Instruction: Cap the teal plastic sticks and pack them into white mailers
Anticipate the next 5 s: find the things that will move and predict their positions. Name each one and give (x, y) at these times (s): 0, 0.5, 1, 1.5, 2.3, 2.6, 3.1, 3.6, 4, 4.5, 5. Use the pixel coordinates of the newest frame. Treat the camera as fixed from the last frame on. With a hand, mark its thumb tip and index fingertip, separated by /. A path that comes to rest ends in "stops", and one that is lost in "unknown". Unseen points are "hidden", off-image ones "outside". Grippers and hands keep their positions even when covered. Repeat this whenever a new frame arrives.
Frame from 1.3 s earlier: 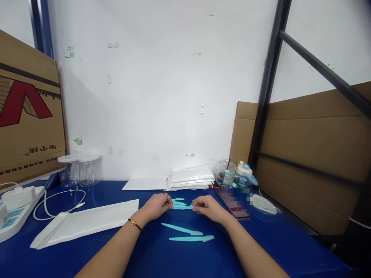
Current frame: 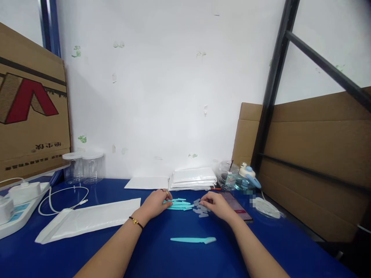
teal plastic stick: (193, 240) (193, 226) (181, 212) hidden hidden hidden hidden hidden hidden hidden hidden
teal plastic stick: hidden hidden hidden (179, 218) (184, 225) (181, 222) stops
teal plastic stick: hidden hidden hidden hidden hidden hidden (180, 199) (185, 199) (186, 208) (186, 225) (186, 225)
clear plastic cap: (210, 239) (203, 216) (209, 206) hidden hidden hidden hidden hidden hidden hidden hidden
clear plastic cap: hidden hidden hidden (200, 213) (194, 226) (196, 221) stops
clear plastic cap: hidden hidden hidden hidden hidden (215, 210) (214, 210) (199, 201) (196, 211) (200, 230) (200, 230)
left hand: (171, 203)/(171, 203) (183, 226)/(185, 229) (174, 209)/(174, 214) (170, 218)/(171, 221) (178, 225)/(178, 226) (171, 207)/(173, 202) (172, 197)/(172, 202) (175, 196)/(174, 202) (176, 207)/(177, 212) (171, 207)/(172, 207) (170, 208)/(171, 213)
right hand: (202, 202)/(202, 203) (202, 217)/(201, 219) (209, 207)/(210, 211) (206, 216)/(204, 219) (197, 227)/(195, 227) (215, 204)/(213, 203) (217, 213)/(216, 211) (202, 203)/(202, 204) (196, 213)/(196, 211) (200, 210)/(199, 211) (201, 214)/(199, 213)

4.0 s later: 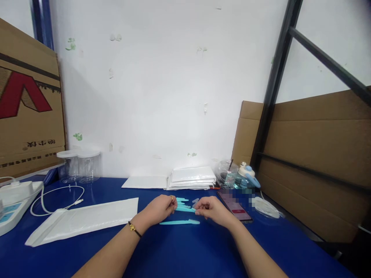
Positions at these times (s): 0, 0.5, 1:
teal plastic stick: (184, 208) (184, 226) (184, 226)
clear plastic cap: (195, 211) (199, 230) (199, 230)

